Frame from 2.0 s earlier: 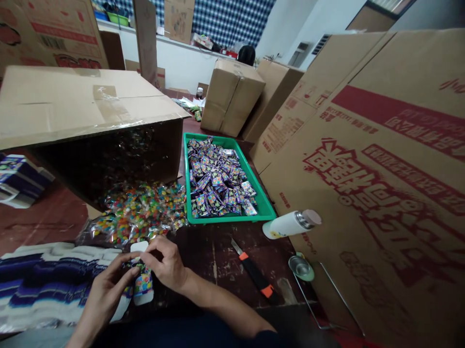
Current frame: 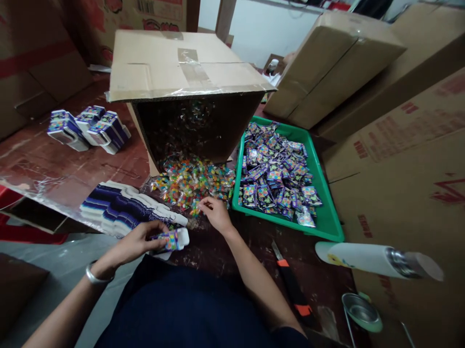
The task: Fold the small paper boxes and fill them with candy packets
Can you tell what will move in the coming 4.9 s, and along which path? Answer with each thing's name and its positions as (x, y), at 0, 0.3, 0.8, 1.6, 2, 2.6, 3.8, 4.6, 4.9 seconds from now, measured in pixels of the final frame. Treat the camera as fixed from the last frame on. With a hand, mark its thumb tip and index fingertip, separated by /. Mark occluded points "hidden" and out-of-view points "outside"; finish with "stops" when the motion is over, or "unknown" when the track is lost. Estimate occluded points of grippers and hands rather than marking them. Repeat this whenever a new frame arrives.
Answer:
small purple printed paper box: (174, 240) (186, 226) (190, 224) (193, 231) (190, 234) hidden hidden hidden hidden
small purple printed paper box: hidden hidden hidden hidden hidden (171, 235) (185, 231) (191, 227) (192, 237)
left hand: (212, 244)/(212, 241) (228, 231)/(227, 226) (229, 227)/(224, 208) (233, 231)/(230, 216) (231, 230)/(232, 217) (209, 240)/(212, 216) (227, 232)/(236, 225) (231, 229)/(222, 209) (232, 232)/(232, 224)
right hand: (242, 206)/(241, 209) (250, 204)/(250, 209) (239, 218)/(237, 212) (236, 217)/(241, 221) (239, 224)/(237, 222) (226, 225)/(223, 219) (236, 235)/(233, 217) (236, 220)/(240, 212) (236, 221)/(237, 226)

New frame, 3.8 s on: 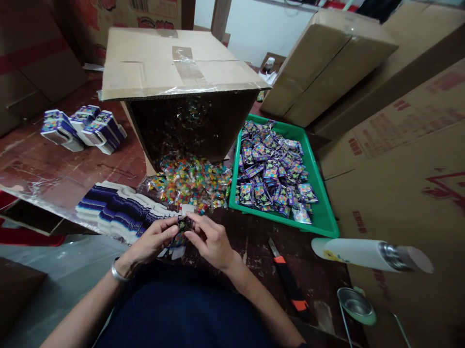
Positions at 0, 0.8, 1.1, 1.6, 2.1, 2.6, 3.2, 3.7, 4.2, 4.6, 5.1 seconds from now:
small purple printed paper box: (182, 230) (188, 226) (189, 237) (183, 235) (185, 239) (185, 246) (178, 235) (183, 221) (186, 227) (187, 222) (189, 229)
clear packet of colorful candy: hidden hidden hidden hidden hidden hidden (197, 192) (197, 203) hidden hidden hidden
left hand: (224, 231)/(234, 224) (229, 228)/(219, 208) (230, 230)/(230, 223) (225, 228)/(221, 220) (228, 231)/(230, 217) (228, 236)/(225, 230) (214, 243)/(217, 233) (221, 230)/(223, 217) (229, 232)/(227, 220) (231, 227)/(228, 212) (233, 228)/(233, 218)
right hand: (233, 233)/(231, 215) (234, 218)/(237, 211) (233, 220)/(235, 224) (227, 221)/(233, 222) (231, 221)/(235, 225) (237, 216)/(234, 222) (239, 192)/(239, 189) (243, 203)/(241, 199) (234, 210)/(231, 210) (236, 218)/(236, 211) (236, 218)/(237, 221)

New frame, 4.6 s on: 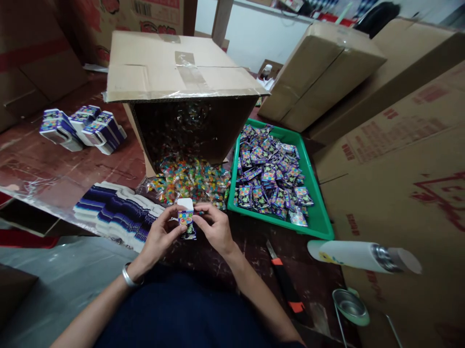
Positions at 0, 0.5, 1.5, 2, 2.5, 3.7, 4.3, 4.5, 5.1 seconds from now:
small purple printed paper box: hidden hidden hidden (180, 223) (164, 235) (179, 242) (187, 231) (186, 240) (183, 240)
left hand: (230, 228)/(227, 213) (233, 229)/(233, 219) (231, 228)/(230, 218) (206, 232)/(207, 218) (207, 236)/(203, 218) (224, 239)/(234, 233) (228, 229)/(222, 212) (228, 232)/(228, 223) (227, 236)/(221, 221)
right hand: (236, 219)/(236, 212) (236, 219)/(237, 222) (234, 223)/(235, 227) (293, 187)/(288, 183) (222, 225)/(218, 216) (227, 239)/(228, 228) (232, 224)/(236, 213) (232, 223)/(232, 224) (229, 222)/(233, 226)

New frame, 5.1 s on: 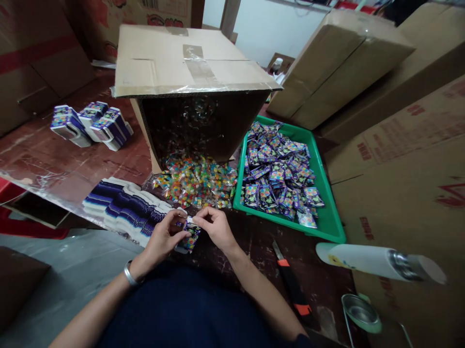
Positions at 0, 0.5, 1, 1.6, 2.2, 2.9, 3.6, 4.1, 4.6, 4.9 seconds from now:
small purple printed paper box: (189, 236) (190, 246) (172, 259) (192, 225) (193, 230) (190, 231) hidden hidden hidden hidden
clear packet of colorful candy: hidden hidden (198, 199) (196, 215) hidden hidden hidden hidden hidden hidden
left hand: (232, 234)/(227, 219) (233, 235)/(233, 230) (211, 260)/(216, 255) (236, 230)/(233, 223) (237, 227)/(232, 220) (233, 230)/(234, 214) (201, 234)/(201, 225) (206, 236)/(199, 226) stops
right hand: (235, 220)/(239, 224) (236, 232)/(237, 235) (240, 205)/(237, 207) (239, 214)/(237, 217) (239, 218)/(240, 221) (236, 217)/(240, 222) (299, 176)/(297, 172) (225, 225)/(221, 216) (225, 218)/(226, 211) (230, 214)/(229, 215)

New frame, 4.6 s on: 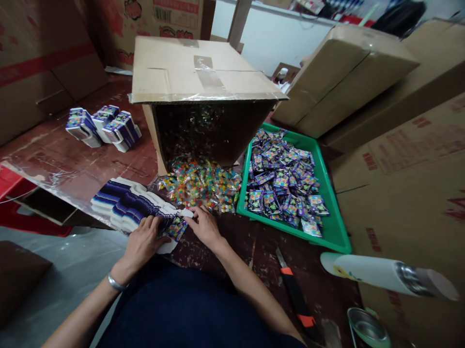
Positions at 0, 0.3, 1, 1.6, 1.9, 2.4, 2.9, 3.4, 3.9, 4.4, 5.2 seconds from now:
small purple printed paper box: (177, 228) (179, 229) (195, 237) (205, 215) (211, 213) (208, 223) (199, 232) (197, 254) (191, 225) (202, 225) (204, 230)
left hand: (209, 235)/(204, 227) (210, 236)/(205, 230) (233, 246)/(243, 235) (238, 229)/(237, 227) (242, 230)/(234, 210) (241, 232)/(232, 220) (237, 235)/(237, 216) (235, 251)/(232, 237) (231, 239)/(229, 232) (239, 234)/(237, 220) (243, 235)/(237, 220)
right hand: (229, 220)/(230, 213) (234, 216)/(234, 217) (250, 226)/(246, 217) (242, 234)/(248, 224) (247, 226)/(252, 212) (247, 225)/(251, 220) (244, 221)/(248, 228) (261, 215)/(253, 207) (255, 207)/(255, 205) (249, 218)/(247, 222) (248, 223)/(249, 224)

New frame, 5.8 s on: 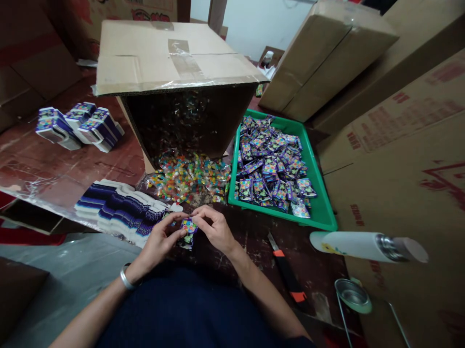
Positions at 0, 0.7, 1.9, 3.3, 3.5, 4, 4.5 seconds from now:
small purple printed paper box: hidden (167, 223) (180, 231) (185, 233) (184, 236) (176, 248) (180, 225)
clear packet of colorful candy: hidden hidden hidden hidden hidden (214, 197) (202, 214)
left hand: (230, 232)/(232, 219) (208, 234)/(210, 213) (226, 233)/(232, 228) (229, 232)/(222, 220) (228, 231)/(226, 215) (219, 249)/(224, 231) (221, 235)/(224, 225)
right hand: (234, 222)/(236, 227) (224, 217)/(223, 208) (231, 230)/(239, 224) (232, 217)/(235, 221) (233, 218)/(236, 224) (255, 206)/(256, 199) (249, 212)/(247, 209)

